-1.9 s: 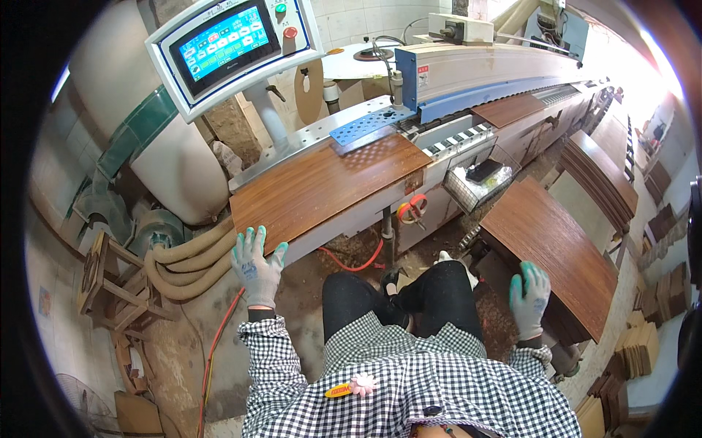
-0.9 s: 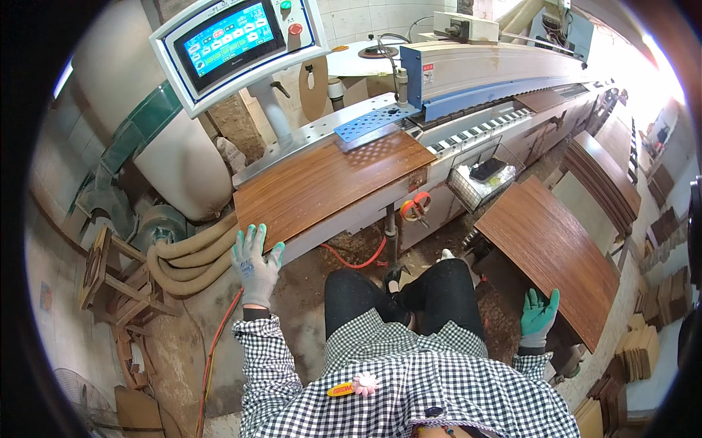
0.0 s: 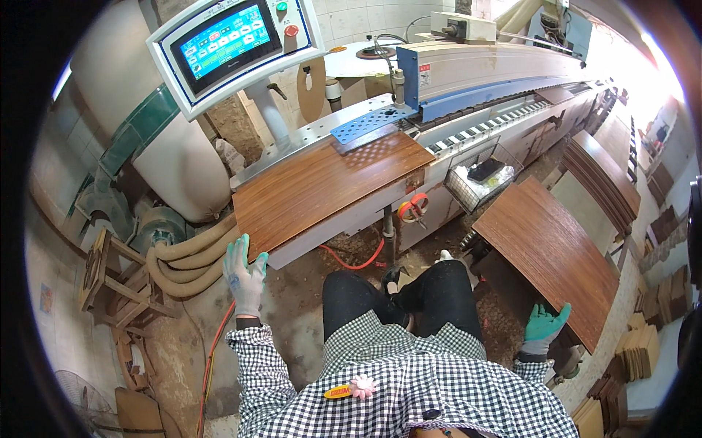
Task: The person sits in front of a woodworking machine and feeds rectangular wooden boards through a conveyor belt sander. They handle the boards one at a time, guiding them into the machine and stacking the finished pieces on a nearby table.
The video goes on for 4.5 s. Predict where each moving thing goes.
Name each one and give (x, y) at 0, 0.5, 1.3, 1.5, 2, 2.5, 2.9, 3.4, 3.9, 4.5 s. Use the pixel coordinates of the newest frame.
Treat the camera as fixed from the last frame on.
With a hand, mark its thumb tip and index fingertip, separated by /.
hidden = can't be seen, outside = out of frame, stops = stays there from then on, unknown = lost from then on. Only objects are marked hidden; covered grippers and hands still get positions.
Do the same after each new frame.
brown wood-grain board: (329, 187) (353, 174) (535, 100) stops
brown wood-grain board: (548, 255) (551, 253) (486, 226) (413, 220) (317, 203) (325, 191) stops
brown wood-grain board: hidden hidden (561, 252) (561, 252) (561, 252) (557, 245) (554, 246) (553, 246) (546, 256) (545, 256)
left hand: (265, 256)/(244, 235) (297, 236)/(271, 213) (351, 268)/(325, 228) (338, 295)/(308, 255) (276, 272)/(251, 251) (281, 247)/(259, 228) (280, 246)/(258, 228) (279, 246)/(258, 227) (270, 253)/(248, 233) (259, 260)/(239, 241)
right hand: (569, 305)/(560, 295) (578, 311)/(570, 302) (529, 292)/(534, 275) (479, 263)/(475, 247) (414, 209)/(398, 209) (530, 249)/(547, 230) (523, 272)/(533, 256) (566, 285)/(556, 284) (553, 293)/(545, 287) (557, 295)/(551, 289)

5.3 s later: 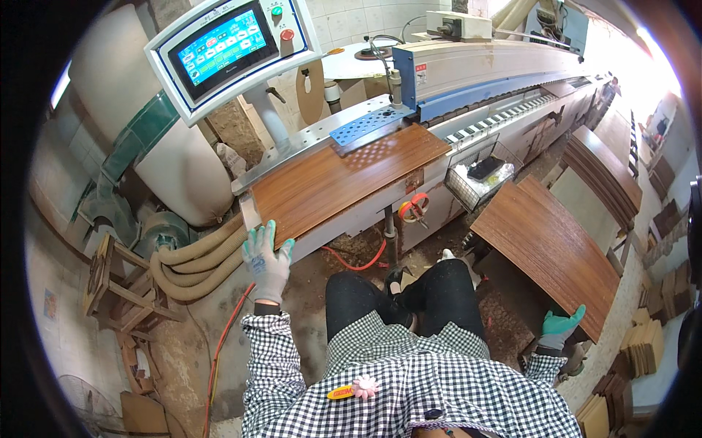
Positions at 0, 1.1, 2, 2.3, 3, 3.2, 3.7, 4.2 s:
brown wood-grain board: (349, 178) (525, 100) stops
brown wood-grain board: (545, 252) (416, 226) (318, 192) (323, 190) (320, 194) (321, 196) (322, 195) (327, 195)
brown wood-grain board: hidden (561, 253) (561, 253) (554, 245) (552, 251) (550, 254) stops
left hand: (290, 242)/(271, 222) (341, 294)/(313, 254) (281, 250)/(260, 232) (280, 250)/(260, 232) (280, 249)/(260, 231) (280, 250)/(259, 231) (266, 260)/(246, 241) (273, 254)/(251, 235)
right hand: (583, 306)/(577, 298) (497, 264)/(497, 249) (524, 232)/(538, 218) (537, 263)/(553, 248) (564, 285)/(557, 280) (558, 292)/(554, 285) (557, 302)/(552, 292) (564, 305)/(556, 295)

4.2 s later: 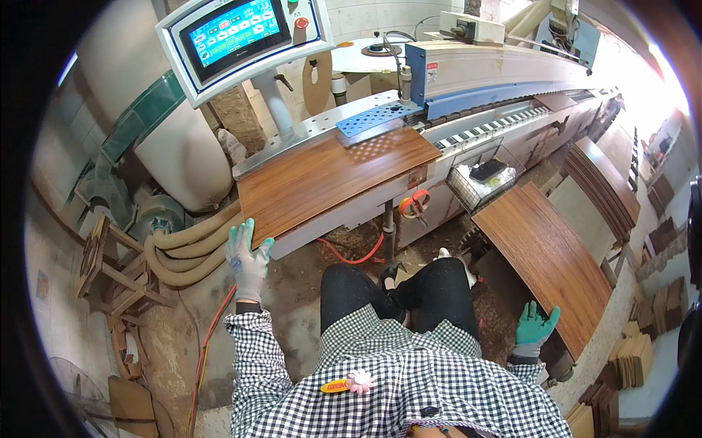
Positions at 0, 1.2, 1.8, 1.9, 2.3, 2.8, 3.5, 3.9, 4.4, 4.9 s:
brown wood-grain board: (336, 181) (450, 124) stops
brown wood-grain board: (545, 260) (516, 238) (327, 214) (316, 208) (322, 181) (329, 178) stops
brown wood-grain board: hidden hidden (556, 254) (556, 254) (556, 254) (551, 255) (546, 259) (543, 264) stops
left hand: (271, 242)/(249, 221) (342, 237)/(321, 202) (286, 292)/(258, 265) (278, 283)/(251, 258) (280, 240)/(258, 218) (282, 237)/(259, 216) (282, 237)/(259, 215) (277, 239)/(257, 217) (263, 246)/(243, 227) (264, 246)/(243, 225)
right hand: (557, 310)/(550, 300) (543, 313)/(556, 299) (407, 219)/(393, 211) (403, 205)/(384, 203) (502, 228)/(505, 216) (527, 269)/(543, 258) (556, 296)/(550, 291) (551, 303)/(544, 296) (552, 304)/(544, 298) (555, 310)/(547, 302)

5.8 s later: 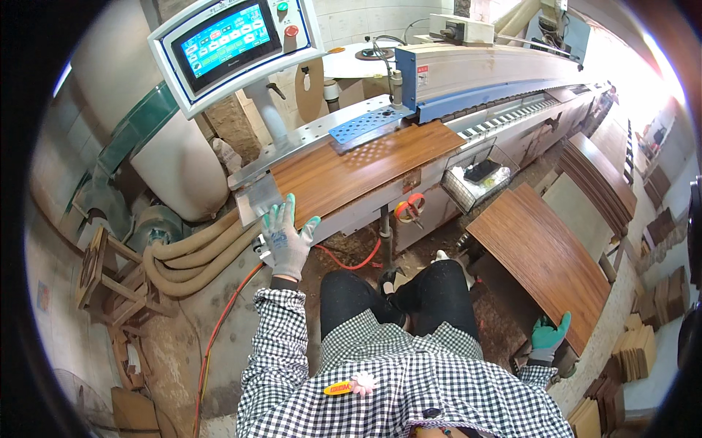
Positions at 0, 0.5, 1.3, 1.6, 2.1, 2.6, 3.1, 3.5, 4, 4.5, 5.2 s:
brown wood-grain board: (367, 166) (542, 99) stops
brown wood-grain board: (537, 263) (502, 237) (308, 203) (318, 189) (325, 185) (325, 186) (324, 189) (324, 189) (324, 189) (334, 182) (490, 112)
brown wood-grain board: hidden hidden (552, 252) (552, 252) (547, 256) (543, 258) (536, 264) (537, 264) (538, 263) (539, 262) (529, 257)
left hand: (315, 221)/(290, 196) (349, 264)/(325, 226) (273, 269)/(248, 249) (278, 242)/(257, 223) (281, 240)/(259, 222) (281, 240)/(259, 221) (277, 243)/(256, 222) (263, 255)/(243, 235) (264, 254)/(243, 234) (276, 245)/(252, 224) (331, 231)/(309, 202)
right hand: (567, 315)/(561, 308) (549, 303)/(554, 286) (422, 211)/(403, 210) (505, 235)/(513, 221) (521, 273)/(538, 261) (553, 292)/(546, 289) (550, 302)/(542, 297) (553, 305)/(544, 298) (556, 308)/(546, 301) (567, 318)/(559, 310) (564, 320)/(569, 310)

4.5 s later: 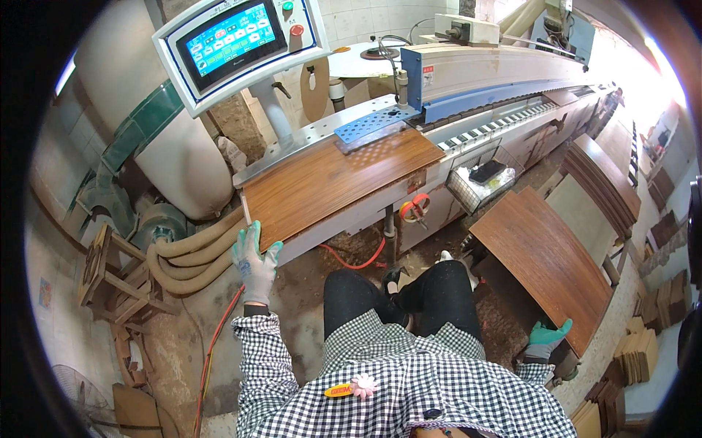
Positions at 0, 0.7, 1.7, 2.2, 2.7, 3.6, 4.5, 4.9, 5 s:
brown wood-grain board: (340, 182) (555, 99) stops
brown wood-grain board: (543, 264) (533, 259) (317, 198) (323, 190) (326, 187) (326, 191) (327, 191) (340, 184) (349, 178)
brown wood-grain board: hidden hidden (554, 255) (555, 255) (547, 258) (543, 265) stops
left hand: (281, 244)/(257, 222) (336, 230)/(314, 202) (276, 260)/(252, 240) (282, 243)/(259, 225) (282, 244)/(260, 225) (269, 253)/(247, 233) (267, 253)/(242, 233) (284, 241)/(255, 220) (294, 236)/(265, 214)
right hand: (570, 320)/(563, 312) (567, 322)/(572, 312) (436, 209)/(417, 205) (532, 261)/(549, 249) (509, 289)/(509, 285) (548, 304)/(539, 299) (555, 310)/(543, 304) (567, 321)/(559, 313) (569, 322)/(561, 314)

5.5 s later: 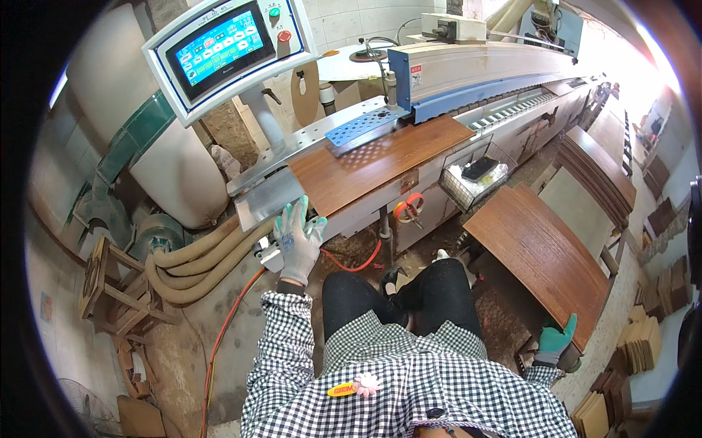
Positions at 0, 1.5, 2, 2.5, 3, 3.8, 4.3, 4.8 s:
brown wood-grain board: (378, 161) (547, 97) stops
brown wood-grain board: (537, 257) (319, 194) (320, 190) (325, 189) (324, 189) (320, 194) (338, 183) (375, 165)
left hand: (323, 222)/(303, 198) (277, 250)/(252, 233) (272, 251)/(251, 233) (267, 248)/(247, 231) (256, 256)/(237, 238) (258, 263)/(238, 244) (283, 247)/(260, 225) (326, 217)/(306, 194)
right hand: (566, 317)/(571, 308) (527, 239)/(537, 228) (528, 279)/(542, 264) (543, 289)/(534, 288) (539, 295)/(532, 292) (549, 298)/(539, 292) (562, 308)/(554, 301) (564, 306)/(560, 298)

